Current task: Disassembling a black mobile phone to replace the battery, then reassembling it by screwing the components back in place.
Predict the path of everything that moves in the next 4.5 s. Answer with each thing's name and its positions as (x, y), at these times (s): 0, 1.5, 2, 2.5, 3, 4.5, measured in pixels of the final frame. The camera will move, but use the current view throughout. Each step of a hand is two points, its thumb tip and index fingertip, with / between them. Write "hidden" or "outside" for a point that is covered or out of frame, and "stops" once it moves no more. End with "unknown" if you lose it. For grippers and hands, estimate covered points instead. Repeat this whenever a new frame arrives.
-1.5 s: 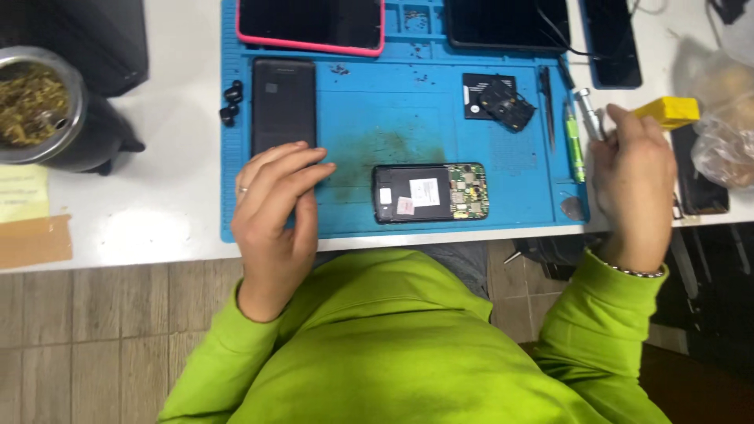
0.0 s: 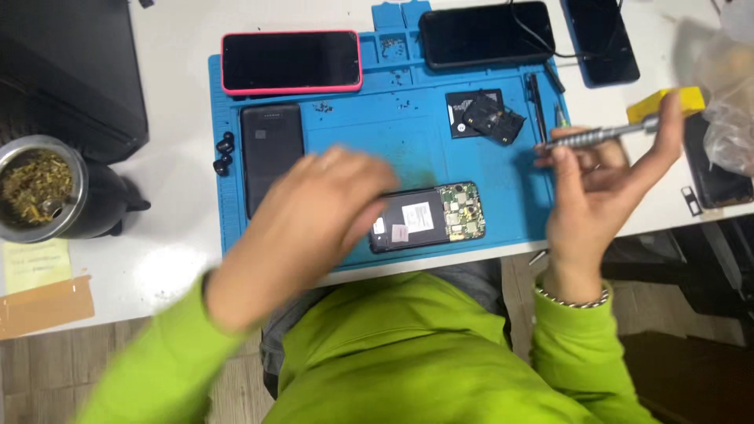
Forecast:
silver precision screwdriver: (595, 137) (597, 144) (592, 143) (572, 149) (536, 174) (527, 178)
black phone battery: (467, 113) (463, 129) (411, 197) (417, 221) stops
left hand: (387, 213)/(396, 190) (426, 137)/(429, 35) (393, 230)/(391, 150) (403, 255)/(403, 186) (399, 252)/(405, 183) (398, 253)/(414, 208)
right hand: (557, 137)/(677, 103) (564, 155)/(668, 109) (559, 149)/(665, 110) (537, 165)/(638, 101) (511, 194)/(579, 129) (506, 197)/(571, 131)

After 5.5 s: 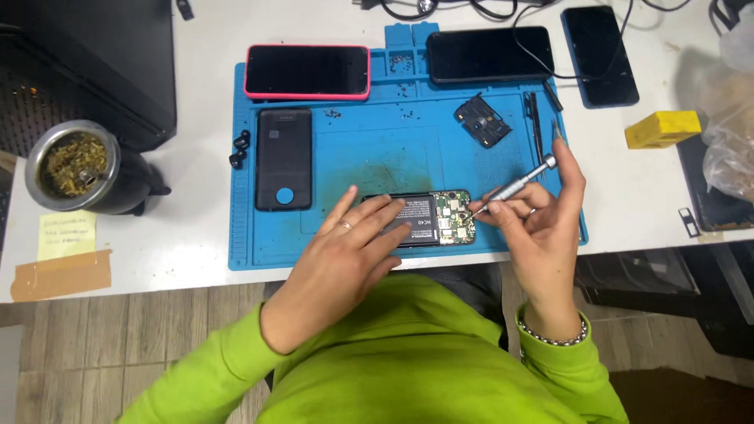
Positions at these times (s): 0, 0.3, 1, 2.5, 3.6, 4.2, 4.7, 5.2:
silver precision screwdriver: (514, 187) (522, 186) (393, 106) (412, 174) (412, 178) (414, 180) (409, 168) (393, 160)
left hand: (401, 260)/(410, 227) (406, 261)/(446, 252) (401, 298)/(420, 282) (398, 292)/(411, 281) stops
right hand: (493, 203)/(557, 144) (501, 203)/(567, 145) (375, 145)/(401, 50) (401, 184)/(434, 155) (402, 190)/(437, 160) (404, 190)/(437, 161) (397, 180)/(433, 129) (381, 175)/(404, 118)

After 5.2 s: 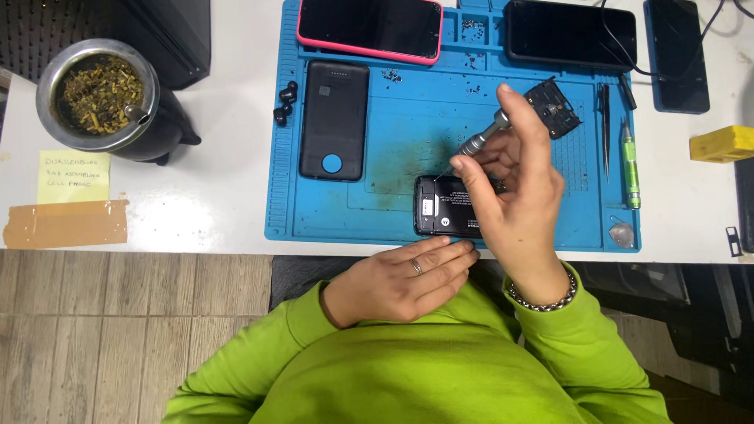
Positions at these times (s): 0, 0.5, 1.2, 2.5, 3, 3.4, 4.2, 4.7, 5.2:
silver precision screwdriver: (478, 140) (475, 143) (467, 148) (455, 153) (454, 152) (452, 153) (456, 146) (452, 153) (450, 156)
right hand: (457, 155)/(506, 94) (455, 157)/(500, 96) (446, 164)/(490, 108) (446, 167)/(467, 113) (450, 169)/(466, 112) (447, 171)/(465, 111) (441, 167)/(470, 101) (445, 170)/(460, 112) (432, 171)/(457, 123)

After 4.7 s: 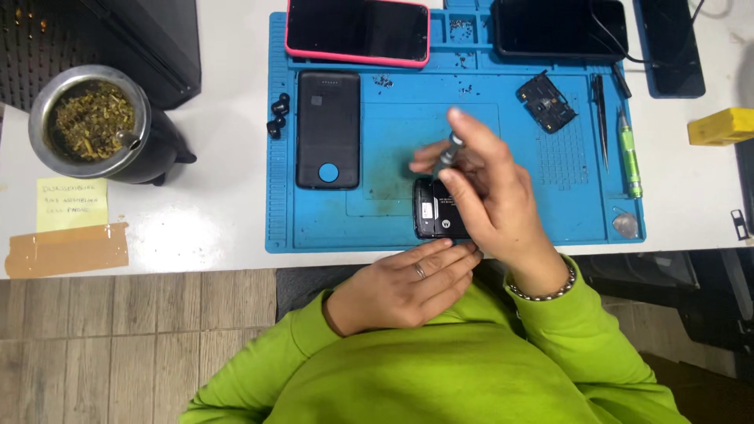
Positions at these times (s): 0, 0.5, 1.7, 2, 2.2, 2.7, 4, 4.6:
silver precision screwdriver: (447, 157) (445, 160) (451, 158) (514, 108) (481, 101) (480, 84) (471, 188) (465, 195)
right hand: (441, 174)/(452, 116) (428, 176)/(449, 127) (432, 179)/(465, 120) (480, 133)/(555, 43) (458, 130)/(496, 47) (457, 104)/(496, 33) (448, 191)/(479, 159) (449, 195)/(467, 172)

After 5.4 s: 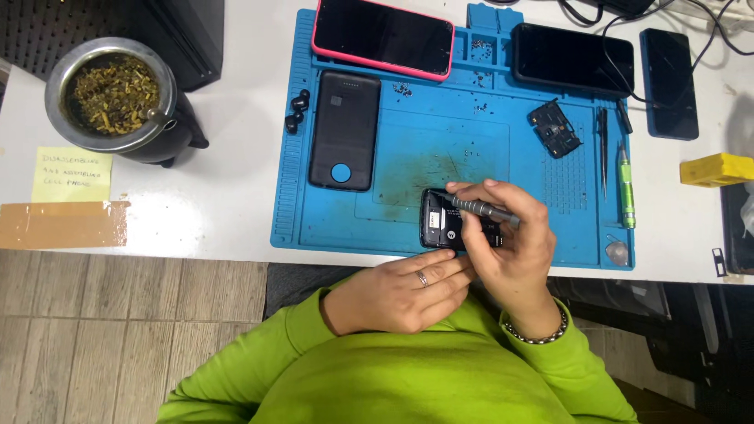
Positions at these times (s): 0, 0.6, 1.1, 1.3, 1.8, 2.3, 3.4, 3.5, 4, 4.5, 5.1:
silver precision screwdriver: (476, 207) (475, 200) (445, 171) (451, 163) (446, 164) (455, 164) (450, 162) (450, 164) (449, 167) (449, 165) (523, 99)
right hand: (462, 208)/(489, 183) (461, 203)/(497, 157) (439, 185)/(444, 121) (426, 176)/(460, 117) (439, 181)/(454, 113) (425, 184)/(464, 122) (420, 179)/(459, 119) (441, 180)/(445, 124) (435, 186)/(455, 124) (419, 186)/(455, 120) (500, 123)/(545, 46)

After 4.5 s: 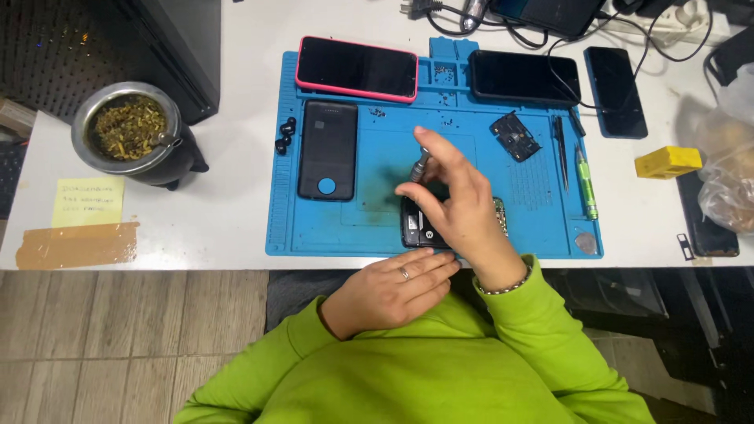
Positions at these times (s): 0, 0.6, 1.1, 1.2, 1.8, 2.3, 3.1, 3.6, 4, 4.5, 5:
silver precision screwdriver: (418, 170) (475, 111) (475, 115) (477, 115) (484, 117) (450, 177) (442, 200) (447, 194) (470, 210) (468, 261) (452, 279)
left hand: (446, 294)/(451, 283) (445, 292)/(451, 284) (443, 292)/(450, 282) (444, 292)/(449, 283) (445, 291)/(450, 283) (446, 292)/(450, 281) (443, 293)/(446, 282) (444, 295)/(448, 283) (442, 293)/(446, 283) (429, 305)/(434, 300) (399, 274)/(405, 274)
right hand: (395, 190)/(418, 130) (460, 132)/(486, 67) (461, 131)/(485, 74) (464, 132)/(489, 75) (465, 132)/(499, 74) (435, 188)/(464, 136) (424, 212)/(453, 160) (427, 209)/(460, 152) (461, 221)/(472, 197) (452, 258)/(470, 251) (438, 276)/(451, 273)

